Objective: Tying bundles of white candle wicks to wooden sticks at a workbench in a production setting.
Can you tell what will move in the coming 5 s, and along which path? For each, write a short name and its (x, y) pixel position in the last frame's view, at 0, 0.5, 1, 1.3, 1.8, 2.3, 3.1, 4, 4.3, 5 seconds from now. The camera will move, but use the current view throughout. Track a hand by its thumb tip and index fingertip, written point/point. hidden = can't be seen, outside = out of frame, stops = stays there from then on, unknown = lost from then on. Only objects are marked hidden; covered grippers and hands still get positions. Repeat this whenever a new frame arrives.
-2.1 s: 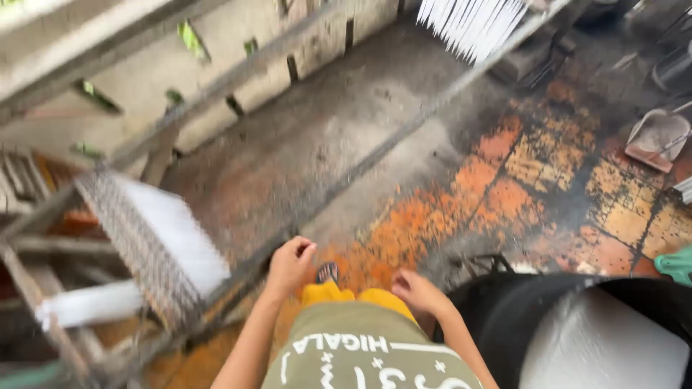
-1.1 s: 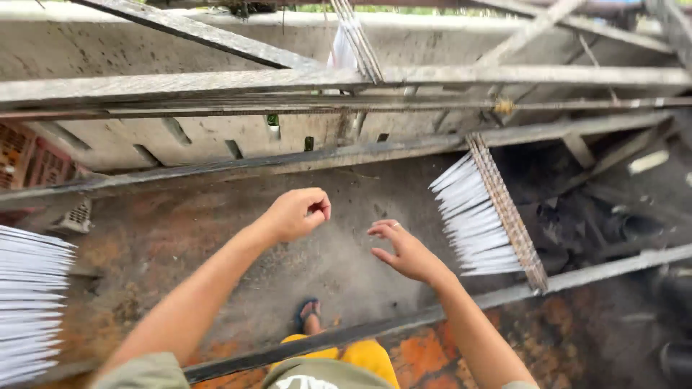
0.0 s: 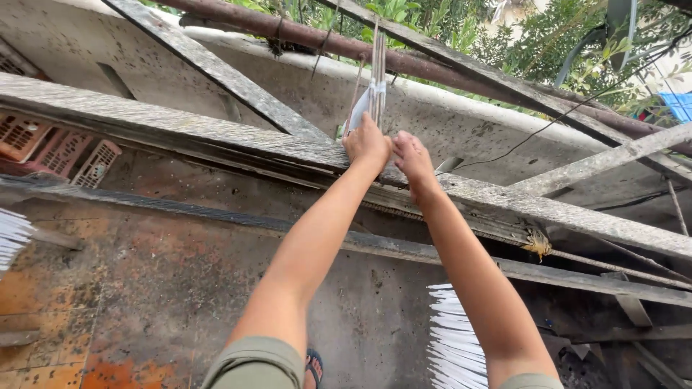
bundle of wooden sticks with white candles: (373, 95) (137, 180) hidden hidden hidden hidden hidden hidden hidden hidden
left hand: (383, 136)/(365, 116) (83, 292)/(95, 188) unknown
right hand: (399, 133)/(399, 131) (256, 145)/(301, 107) unknown

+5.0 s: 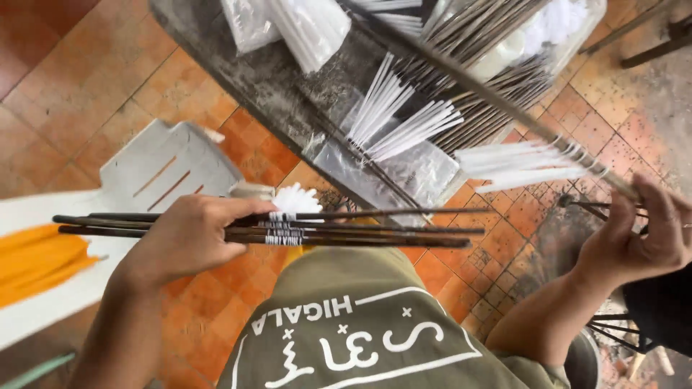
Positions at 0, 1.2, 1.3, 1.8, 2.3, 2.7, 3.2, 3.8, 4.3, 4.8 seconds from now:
bundle of wooden sticks with white candles: (284, 224) (367, 131) stops
single wooden stick with white candles: (562, 153) (585, 68) (564, 61) outside outside outside (510, 4) outside outside outside
bare wooden stick: hidden (393, 8) (393, 8) outside (381, 18) (435, 19) (477, 12) hidden hidden hidden
left hand: (237, 243)/(276, 204) (320, 147)/(342, 136) (316, 147)/(341, 137) (363, 62)/(363, 51) (337, 93)/(343, 97) (380, 85)/(389, 80) (431, 81)/(425, 72) outside (439, 34)/(446, 37) (431, 35)/(449, 18)
right hand: (627, 189)/(642, 179) (607, 190)/(619, 200) (589, 185)/(604, 192) (509, 139)/(521, 142) (498, 155)/(509, 153) (493, 158)/(506, 158) (479, 172)/(494, 170) outside (464, 60)/(464, 56) (479, 75)/(494, 50)

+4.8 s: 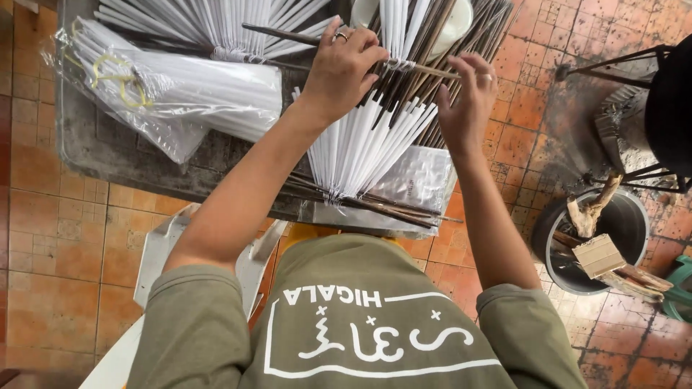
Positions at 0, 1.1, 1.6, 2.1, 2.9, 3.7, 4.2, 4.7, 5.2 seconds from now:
single wooden stick with white candles: (399, 63) (413, 92) stops
left hand: (373, 77)/(385, 56) (326, 214)/(324, 205) (330, 214)/(325, 213) (348, 189)/(348, 165) (349, 195)/(349, 181) (347, 197)/(347, 186) (346, 189)/(346, 184) (344, 188)/(347, 180) (336, 157)/(341, 164)
right hand: (444, 84)/(451, 60) (347, 218)/(354, 210) (352, 197)/(365, 198) (349, 197)/(360, 197) (341, 201)/(345, 198) (338, 203)/(343, 202) (336, 206)/(343, 204) (336, 211)/(342, 209) (330, 212)/(335, 209)

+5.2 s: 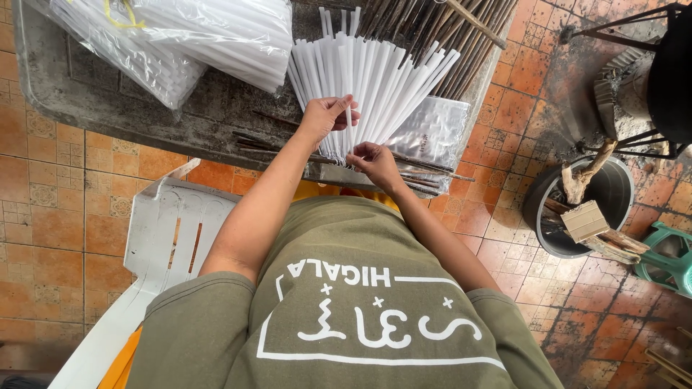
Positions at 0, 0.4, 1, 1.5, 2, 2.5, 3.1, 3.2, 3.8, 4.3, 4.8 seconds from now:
left hand: (353, 94)/(357, 105) (357, 109)/(354, 113) (305, 93)/(310, 100) (328, 117)/(331, 112) (354, 125)/(355, 106) (343, 92)/(349, 114) (309, 31)/(318, 45) (310, 54)/(319, 63) (320, 113)/(318, 107) (327, 109)/(326, 107) (340, 117)/(338, 116)
right hand: (344, 159)/(349, 156) (348, 155)/(348, 153) (356, 138)/(369, 127) (350, 135)/(356, 131) (347, 140)/(349, 138) (341, 144)/(343, 144) (351, 146)/(350, 148) (355, 142)/(358, 145) (329, 128)/(342, 126) (334, 123)/(338, 122) (337, 134)/(341, 132)

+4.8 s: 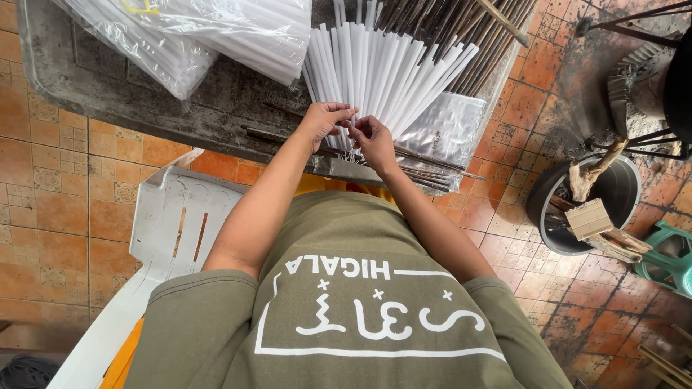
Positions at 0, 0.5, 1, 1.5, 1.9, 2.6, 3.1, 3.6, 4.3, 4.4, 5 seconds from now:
left hand: (354, 112)/(352, 111) (349, 97)/(350, 92) (336, 76)/(352, 99) (336, 82)/(337, 59) (350, 78)/(348, 106) (370, 86)/(373, 77) (360, 69)/(367, 81) (356, 65)/(365, 81) (322, 76)/(322, 70) (282, 100)/(288, 97) (337, 101)/(325, 87)
right hand: (350, 129)/(353, 127) (347, 134)/(353, 132) (347, 141)/(352, 143) (386, 106)/(397, 103) (386, 99)/(399, 99) (359, 112)/(365, 110) (358, 115)/(363, 112) (359, 117)/(359, 115) (371, 112)/(373, 110) (380, 107)/(382, 103) (337, 115)/(345, 112)

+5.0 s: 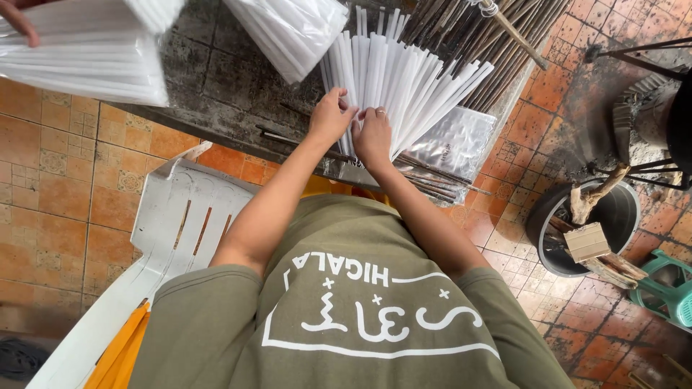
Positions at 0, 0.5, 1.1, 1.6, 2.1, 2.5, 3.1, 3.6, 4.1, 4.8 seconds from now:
left hand: (355, 109)/(345, 94) (357, 76)/(360, 86) (361, 96)/(361, 93) outside/(305, 15) (360, 96)/(368, 89) (347, 69)/(368, 89) (357, 85)/(363, 86) (360, 88)/(365, 81) (323, 63)/(340, 67) (272, 214)/(267, 210)
right hand: (354, 122)/(361, 120) (353, 146)/(360, 149) (351, 135)/(353, 141) (359, 149)/(356, 153) (355, 139)/(359, 144) (356, 140)/(359, 146) (355, 143)/(354, 149) (356, 143)/(358, 149) (355, 143)/(358, 150) (354, 132)/(351, 137)

